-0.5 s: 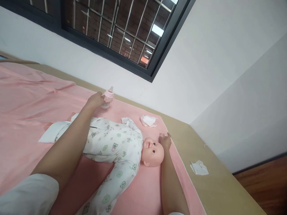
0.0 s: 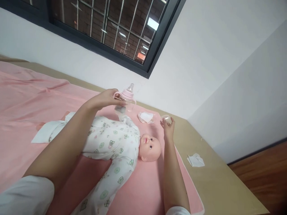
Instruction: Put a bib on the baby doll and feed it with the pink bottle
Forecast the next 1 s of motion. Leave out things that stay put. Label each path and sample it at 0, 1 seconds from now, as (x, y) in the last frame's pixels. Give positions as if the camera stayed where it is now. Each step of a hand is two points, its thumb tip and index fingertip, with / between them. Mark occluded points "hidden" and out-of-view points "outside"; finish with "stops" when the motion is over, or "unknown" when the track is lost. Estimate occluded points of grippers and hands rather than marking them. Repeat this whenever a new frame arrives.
pink baby bottle with handles: (127, 98) (143, 124)
clear bottle cap: (167, 120) (157, 111)
left hand: (126, 104)/(122, 99) (144, 125)/(141, 118)
right hand: (164, 117)/(171, 116) (153, 126)/(160, 101)

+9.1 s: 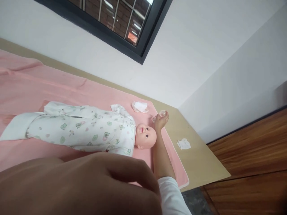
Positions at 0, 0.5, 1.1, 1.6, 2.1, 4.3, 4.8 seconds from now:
pink baby bottle with handles: (157, 118) (157, 119) (157, 104) (142, 107) (135, 110) (117, 90) (106, 95)
clear bottle cap: (162, 113) (163, 115) (170, 100) (153, 102) (150, 109) (153, 122) (153, 121)
right hand: (160, 114)/(167, 111) (160, 115)/(167, 113) (163, 103)/(173, 95) (142, 112)/(155, 90) (141, 116)/(147, 103) (155, 117)/(160, 116) (157, 117)/(159, 117)

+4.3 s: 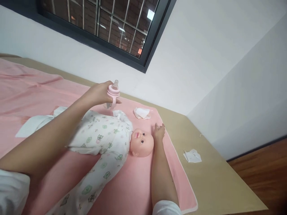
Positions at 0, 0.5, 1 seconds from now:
pink baby bottle with handles: (113, 95) (106, 101) hidden
left hand: (121, 100)/(113, 92) (114, 102)/(107, 97) unknown

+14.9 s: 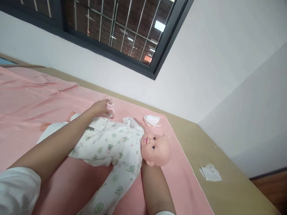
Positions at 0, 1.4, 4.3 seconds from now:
baby doll in white patterned onesie: (109, 144) (109, 144) (115, 152)
white folded bib: (152, 121) (152, 121) (160, 123)
left hand: (110, 112)/(109, 105) (111, 104)/(106, 97) (160, 131)/(160, 133)
right hand: (149, 125)/(148, 133) (146, 133)/(146, 132) (156, 127)/(155, 124)

